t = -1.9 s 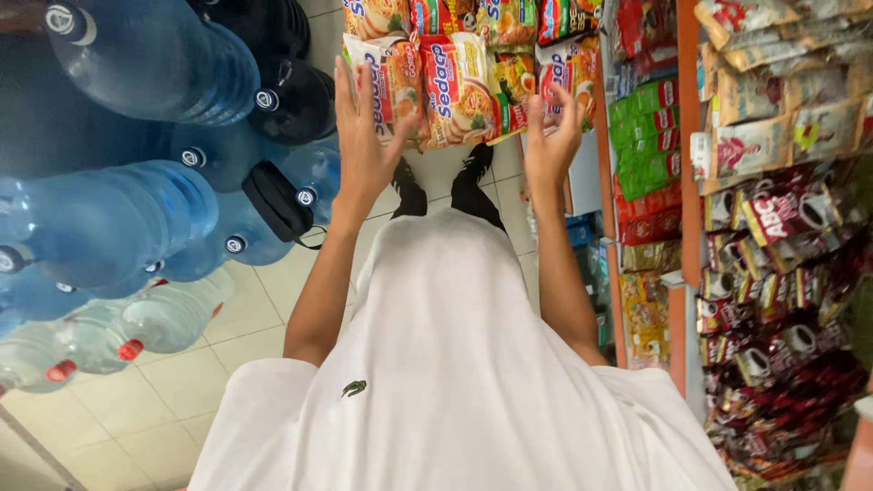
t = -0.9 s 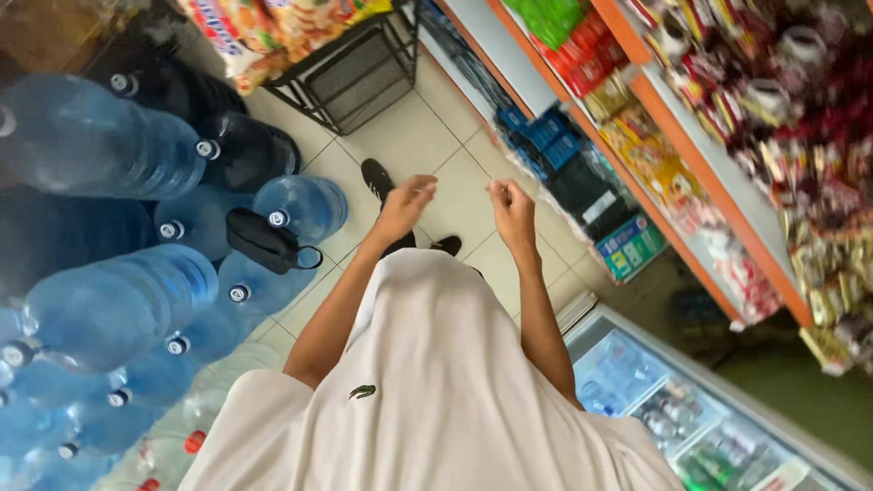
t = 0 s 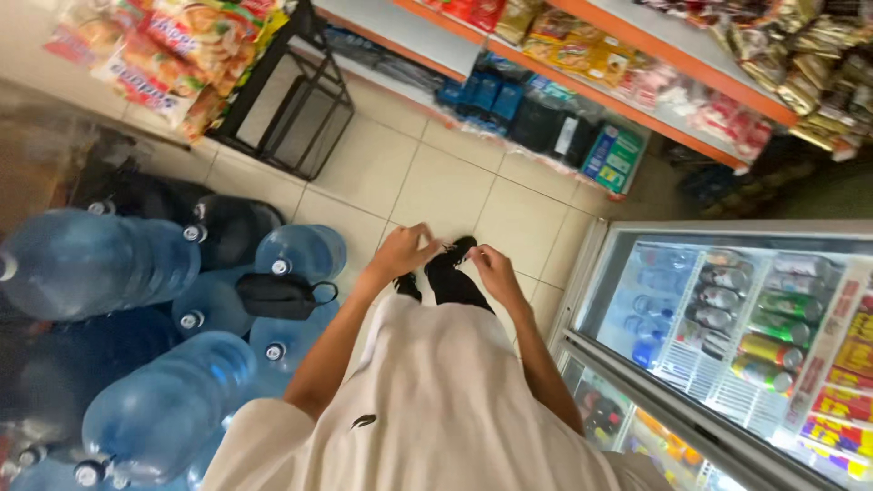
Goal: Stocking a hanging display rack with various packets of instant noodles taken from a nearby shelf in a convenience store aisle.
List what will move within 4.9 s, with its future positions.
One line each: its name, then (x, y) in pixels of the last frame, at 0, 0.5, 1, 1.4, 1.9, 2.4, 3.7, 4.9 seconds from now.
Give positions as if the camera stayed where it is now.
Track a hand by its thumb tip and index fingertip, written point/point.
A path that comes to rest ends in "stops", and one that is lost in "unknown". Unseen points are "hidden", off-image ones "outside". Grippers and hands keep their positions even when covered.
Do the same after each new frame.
yellow Mie Sedaap Kari Ayam noodle packet: hidden hidden hidden hidden outside outside (679, 151) (329, 131)
left hand: (440, 241)/(429, 245) (495, 262)/(483, 254) (678, 257)/(672, 249) outside outside outside (658, 144)/(633, 148) (335, 158)/(314, 151)
right hand: (471, 249)/(465, 253) (544, 264)/(537, 263) (678, 286)/(673, 278) (864, 202)/(854, 188) outside outside (700, 141)/(678, 94) (338, 126)/(324, 110)

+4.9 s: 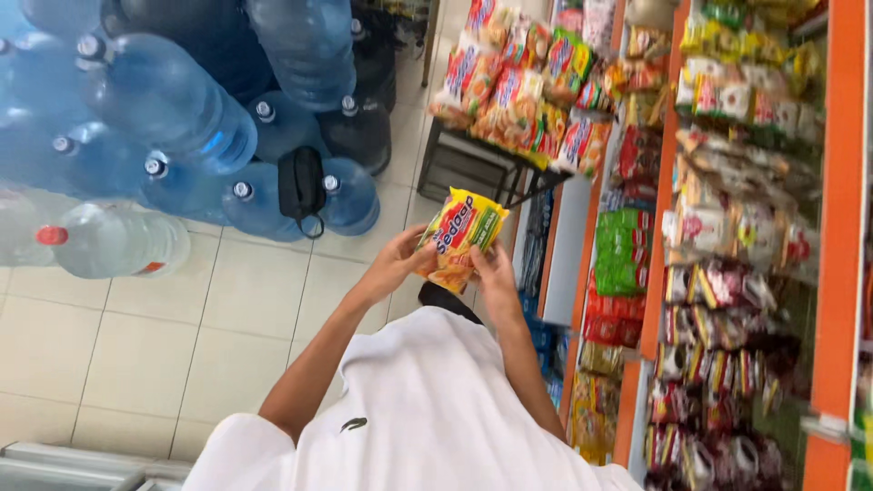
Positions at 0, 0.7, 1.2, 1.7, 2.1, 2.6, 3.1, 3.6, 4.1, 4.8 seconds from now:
yellow Mie Sedaap Kari Ayam noodle packet: (461, 239) (483, 61) outside (501, 20) stops
left hand: (440, 248)/(442, 226) (469, 74)/(463, 61) (488, 10)/outside (492, 25)/(481, 13) (496, 29)/(482, 17) (496, 23)/outside outside outside (471, 42)/(479, 40) (427, 332)/(434, 332)
right hand: (468, 243)/(480, 225) (487, 74)/(506, 66) (513, 8)/(527, 8) (511, 27)/(524, 25) (512, 27)/(527, 30) (515, 21)/(531, 24) (537, 13)/(546, 18) (554, 18)/(566, 21) (585, 130)/(605, 124) (471, 400)/(487, 412)

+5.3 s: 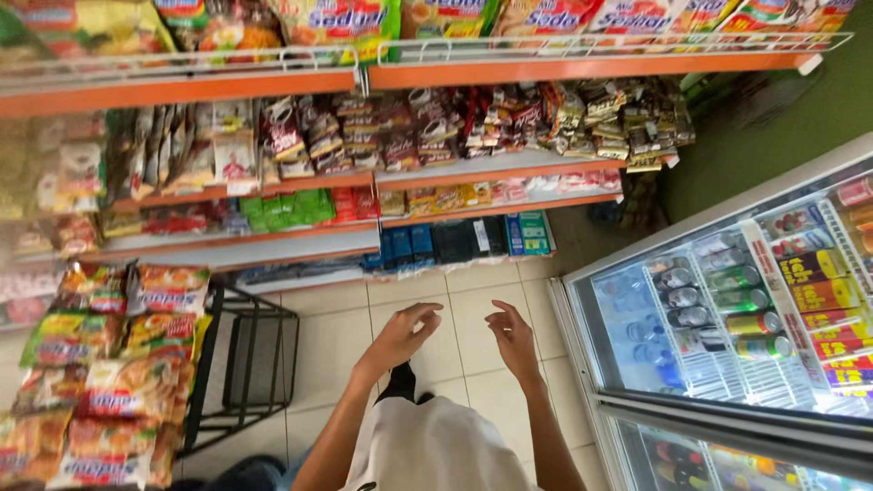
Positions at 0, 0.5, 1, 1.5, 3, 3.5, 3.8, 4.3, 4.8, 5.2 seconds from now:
green Mie Sedaap Soto noodle packet: (338, 25) (338, 25) (343, 28) (342, 7) (325, 320) (192, 389) (160, 370) (89, 353) (38, 390) (53, 389)
left hand: (437, 319)/(445, 306) (314, 110)/(317, 108) (274, 19)/(271, 6) outside (313, 344)/(301, 333) (196, 420)/(180, 423) (154, 393)/(119, 410) (75, 366)/(58, 386) (2, 408)/outside (18, 411)/outside
right hand: (493, 323)/(492, 302) (447, 155)/(445, 139) (392, 31)/(394, 30) (401, 13)/(402, 26) (315, 260)/(312, 271) (213, 401)/(197, 372) (175, 371)/(166, 345) (76, 346)/(86, 338) (23, 380)/(43, 357) (47, 379)/(60, 358)

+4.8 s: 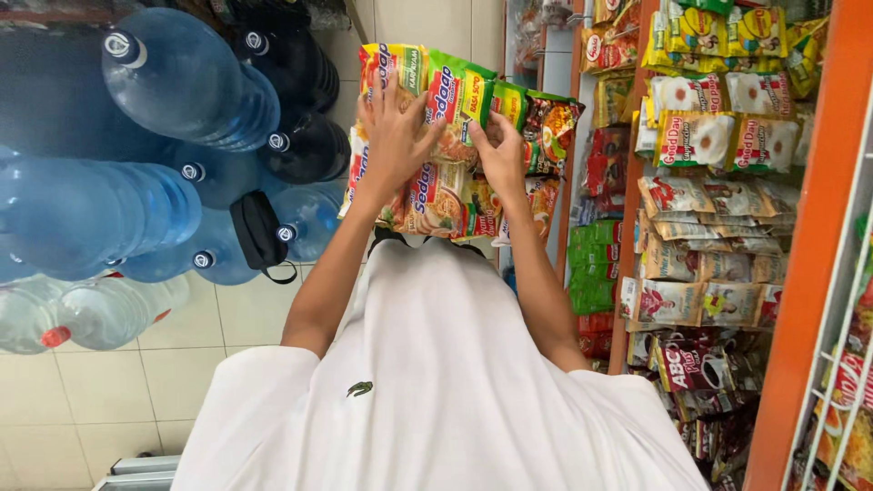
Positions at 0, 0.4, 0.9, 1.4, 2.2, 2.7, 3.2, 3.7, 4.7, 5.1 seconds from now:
left hand: (446, 120)/(432, 93) (441, 124)/(427, 95) (442, 120)/(424, 83) (440, 120)/(421, 75) (457, 223)/(464, 215) (443, 330)/(444, 317) (457, 443)/(468, 428) outside outside outside
right hand: (471, 123)/(490, 110) (467, 125)/(486, 116) (447, 119)/(497, 97) (457, 120)/(503, 95) (560, 213)/(574, 198) (499, 317)/(513, 304) (484, 423)/(496, 409) outside outside outside

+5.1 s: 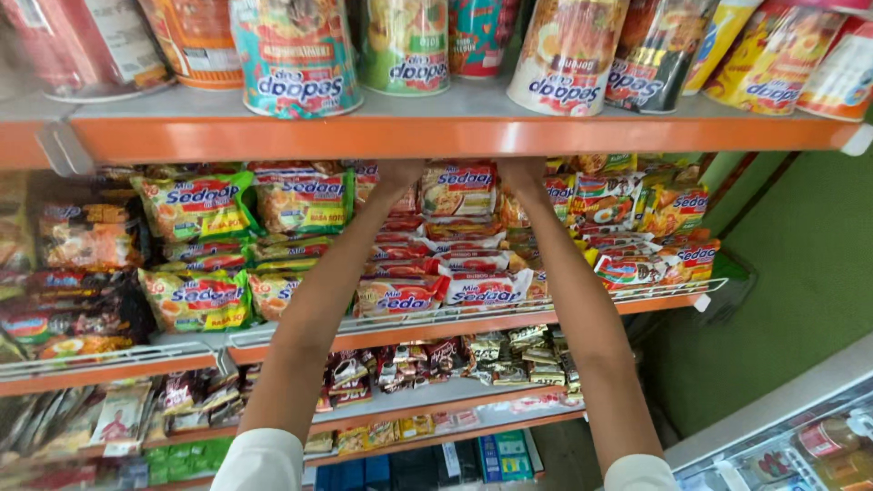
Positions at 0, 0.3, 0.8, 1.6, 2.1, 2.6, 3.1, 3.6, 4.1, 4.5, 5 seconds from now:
white and red Mie Sedaap Goreng noodle packet: hidden (457, 165) (408, 360) outside outside outside outside outside outside outside outside
left hand: (441, 132)/(439, 119) (403, 155)/(407, 157) (334, 414)/(341, 420) outside outside outside outside outside outside outside outside
right hand: (500, 151)/(506, 137) (503, 151)/(501, 134) (458, 329)/(454, 326) outside outside outside outside outside outside outside outside

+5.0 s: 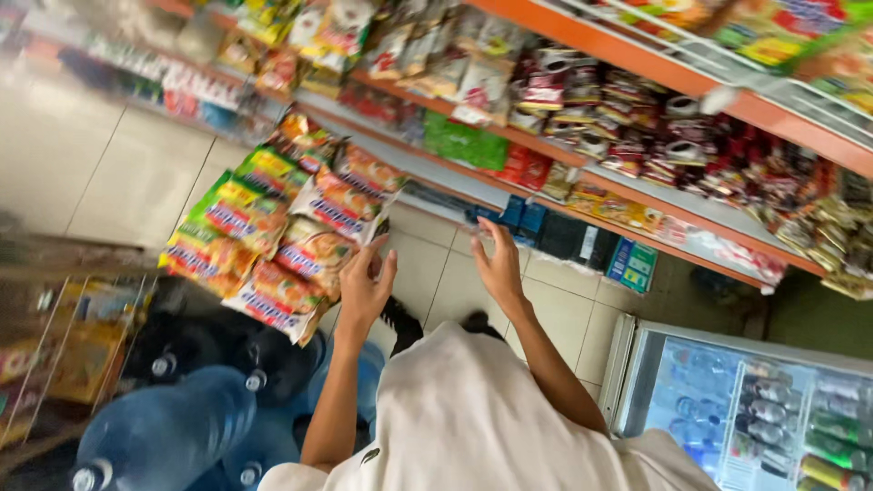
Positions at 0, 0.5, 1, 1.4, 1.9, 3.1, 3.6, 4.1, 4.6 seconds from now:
yellow Mie Sedaap Kari Ayam noodle packet: hidden hidden hidden outside outside outside (853, 245) (665, 298) (513, 315)
left hand: (387, 252)/(388, 238) (579, 299)/(579, 295) (803, 339)/(820, 332) outside outside outside (839, 240)/(821, 271) (650, 330)/(673, 342) (498, 371)/(500, 351)
right hand: (475, 240)/(478, 218) (621, 308)/(631, 291) (805, 345)/(821, 326) outside outside outside outside (725, 273)/(692, 240) (547, 272)/(538, 256)

